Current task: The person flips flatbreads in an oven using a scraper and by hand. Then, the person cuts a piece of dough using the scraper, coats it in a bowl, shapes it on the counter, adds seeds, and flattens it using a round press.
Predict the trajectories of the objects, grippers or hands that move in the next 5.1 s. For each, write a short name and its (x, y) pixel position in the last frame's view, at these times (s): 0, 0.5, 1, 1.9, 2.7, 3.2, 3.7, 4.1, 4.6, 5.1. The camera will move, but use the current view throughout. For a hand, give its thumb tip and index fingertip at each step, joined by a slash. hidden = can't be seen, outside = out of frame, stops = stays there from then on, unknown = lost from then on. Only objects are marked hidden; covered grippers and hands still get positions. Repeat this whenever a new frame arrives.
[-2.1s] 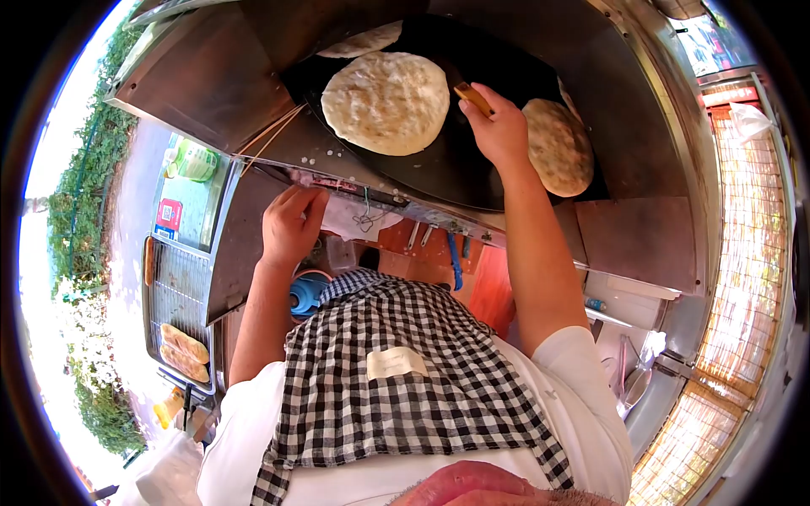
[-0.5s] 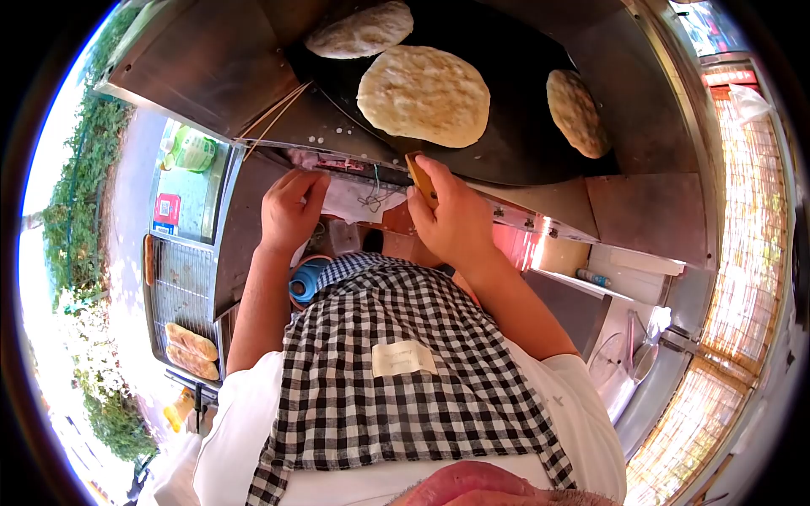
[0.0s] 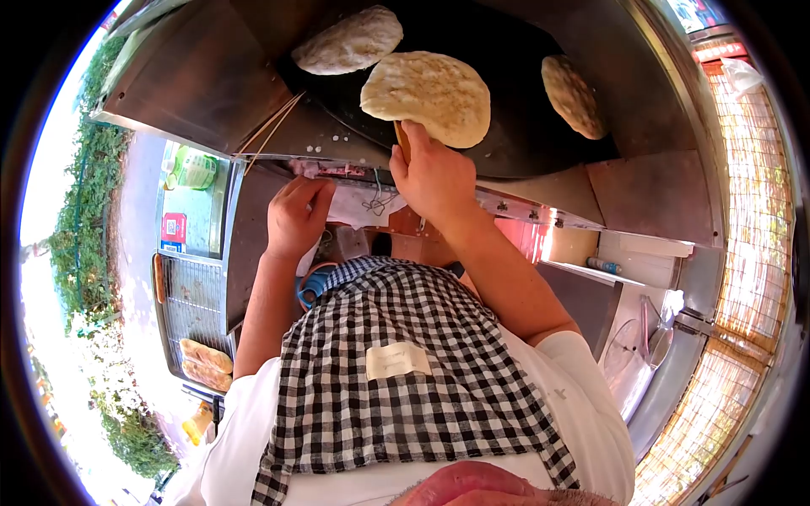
metal scraper with wooden handle: (400, 129) (422, 126) (520, 231) (582, 255) (575, 250) (580, 243) (554, 201) (521, 183) (495, 153) (488, 112)
round flatbread: (427, 97) (457, 96) (475, 105) (559, 120) (574, 119) (586, 105) stops
round flatbread: (348, 40) (348, 40) (348, 40) (348, 40) (348, 40) (348, 40) (348, 40) (348, 40) (348, 40) (419, 96)
left hand: (328, 188)/(327, 186) (358, 168)/(358, 165) (496, 112)/(486, 77) (574, 135)/(574, 112) (571, 154)/(579, 140) (526, 136)/(543, 122) (420, 191)/(430, 171) (389, 190)/(396, 170) (353, 195)/(358, 177) (362, 200)/(365, 183)
right hand: (397, 150)/(410, 128) (419, 153)/(437, 135) (526, 266)/(537, 246) (580, 284)/(591, 271) (573, 278)/(582, 265) (579, 275)/(590, 259) (557, 237)/(570, 211) (524, 217)/(539, 187) (501, 181)/(510, 152) (495, 133)/(503, 110)

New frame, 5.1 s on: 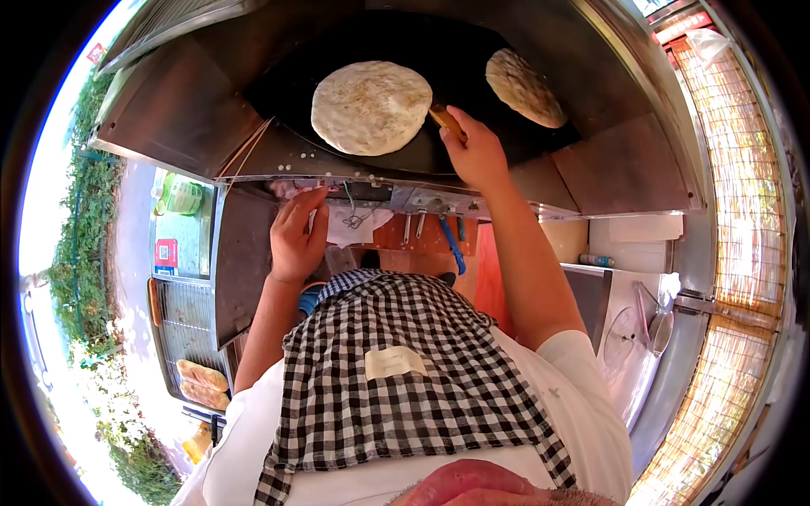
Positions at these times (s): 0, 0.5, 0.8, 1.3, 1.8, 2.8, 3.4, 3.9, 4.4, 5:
metal scraper with wooden handle: (437, 113) (461, 92) (513, 130) (510, 192) (476, 180) (477, 200) (478, 201) (467, 186) (453, 173) (443, 170)
round flatbread: (372, 108) (392, 111) stops
left hand: (322, 207)/(323, 190) (323, 206)/(324, 190) (323, 199)/(323, 183) (334, 180)/(335, 165) (321, 188)/(324, 173) (334, 190)/(336, 175) (333, 190)/(336, 176) (343, 190)/(346, 176) (344, 188)/(347, 175) (348, 185)/(354, 173)
right hand: (444, 131)/(451, 108) (470, 109)/(474, 86) (520, 153)/(528, 131) (522, 218)/(527, 191) (486, 207)/(492, 180) (485, 229)/(493, 201) (485, 232)/(494, 203) (476, 217)/(484, 189) (449, 205)/(468, 177) (429, 166)/(424, 177)

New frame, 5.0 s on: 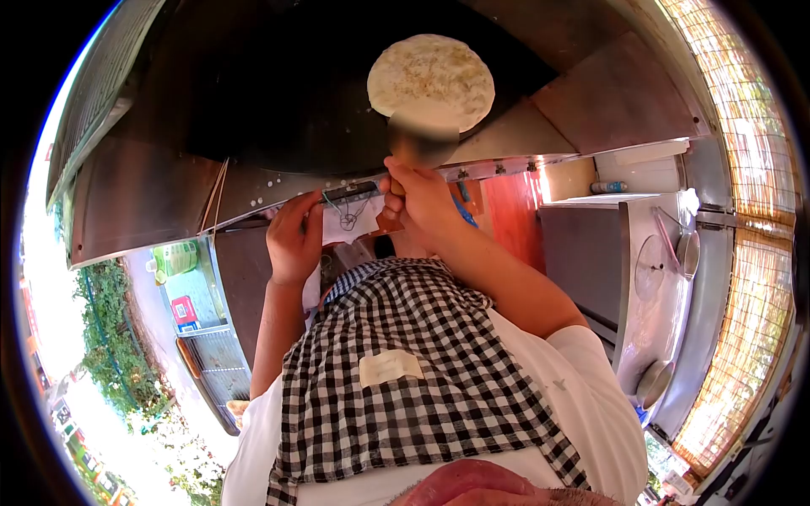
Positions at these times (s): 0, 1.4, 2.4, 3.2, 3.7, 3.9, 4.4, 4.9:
metal scraper with wooden handle: (410, 157) (421, 131) (522, 144) (467, 159) (483, 167) (494, 170) (520, 184) (511, 167)
round flatbread: hidden (237, 82) (237, 82) (237, 82) (237, 82) (237, 82) (241, 93) (309, 92)
left hand: (316, 206)/(317, 192) (315, 193)/(318, 178) (334, 188)/(338, 174) (313, 189)/(312, 173) (288, 157)/(280, 136) (279, 117)/(266, 102) (284, 66)/(256, 69) (355, 111)/(346, 99)
right hand: (392, 158)/(392, 171) (414, 149)/(405, 150) (513, 160)/(499, 154) (476, 183)/(456, 187) (491, 191)/(470, 192) (501, 196)/(481, 197) (524, 209)/(505, 206) (517, 193)/(498, 195)

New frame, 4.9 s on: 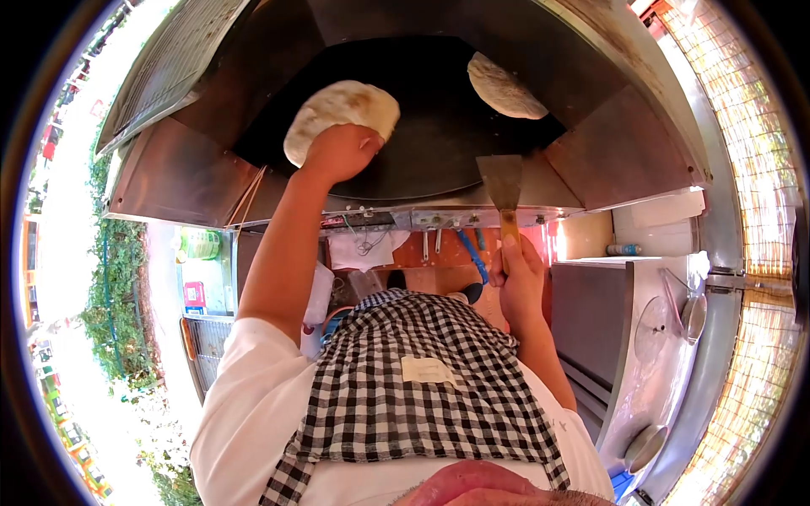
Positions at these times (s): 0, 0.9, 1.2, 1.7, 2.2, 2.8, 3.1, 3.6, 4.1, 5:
metal scraper with wooden handle: (508, 211) (549, 230) (548, 227) (510, 212) (454, 196) (420, 193) (406, 183) (374, 147) (319, 111) (392, 121)
round flatbread: (340, 123) (472, 131) (475, 130) (502, 76) stops
round flatbread: hidden (292, 88) (292, 88) (292, 88) (292, 88) (292, 88) (292, 88) (292, 88) (292, 88) (288, 107)
left hand: (379, 145)/(375, 134) (446, 143)/(466, 117) (443, 134)/(444, 112) (412, 144)/(412, 123) (308, 200)/(300, 181) (282, 215)/(276, 199) (280, 217)/(273, 200) (273, 221)/(264, 206) (260, 217)/(252, 203) (312, 114)/(302, 113)
right hand: (509, 235)/(493, 236) (546, 252)/(531, 249) (545, 249)/(530, 250) (513, 234)/(498, 237) (464, 218)/(452, 224) (437, 210)/(426, 214) (430, 192)/(422, 205) (391, 148)/(393, 168) (326, 107)/(325, 118) (405, 128)/(400, 141)

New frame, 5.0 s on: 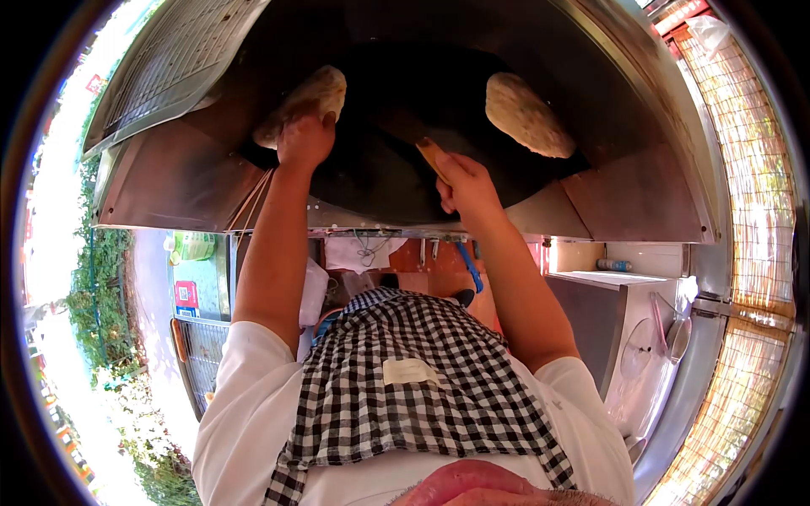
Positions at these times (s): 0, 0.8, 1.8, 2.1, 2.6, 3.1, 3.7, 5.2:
metal scraper with wooden handle: (424, 143) (558, 232) (554, 245) (548, 248) (506, 249) (496, 242) (479, 204) (347, 114)
round flatbread: (302, 108) (470, 156) (510, 159) (524, 147) stops
left hand: (329, 118)/(317, 115) (464, 166)/(469, 148) (460, 170)/(463, 155) (455, 175)/(456, 155) (371, 205)/(369, 185) (361, 226)/(358, 208) (364, 263)/(356, 247) (296, 176)/(284, 154)
right hand: (438, 154)/(429, 164) (565, 257)/(551, 248) (562, 270)/(548, 261) (556, 273)/(542, 264) (516, 273)/(504, 264) (512, 264)/(496, 263) (500, 217)/(489, 231) (360, 116)/(354, 122)

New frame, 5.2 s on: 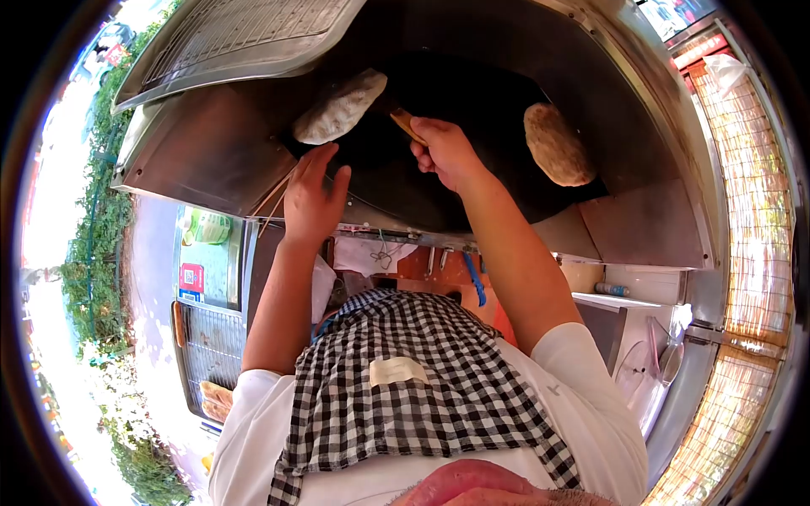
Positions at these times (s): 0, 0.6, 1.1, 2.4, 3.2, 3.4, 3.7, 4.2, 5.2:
metal scraper with wooden handle: (399, 116) (414, 135) (530, 230) (536, 261) (540, 243) (530, 234) (522, 239) (524, 243) (433, 158)
round flatbread: (340, 108) (354, 113) (500, 165) (538, 169) (558, 164) stops
left hand: (344, 168)/(335, 145) (406, 116)/(390, 123) (516, 189)/(504, 169) (526, 168)/(535, 154) (451, 187)/(439, 192) (431, 209)/(417, 217) (428, 210)/(425, 208) (435, 214)/(434, 202) (330, 243)/(325, 232)
right hand: (412, 120)/(403, 125) (426, 138)/(416, 141) (540, 249)/(529, 238) (549, 278)/(537, 265) (555, 264)/(540, 252) (547, 256)/(531, 244) (539, 258)/(525, 248) (525, 266)/(525, 253) (437, 171)/(441, 149)

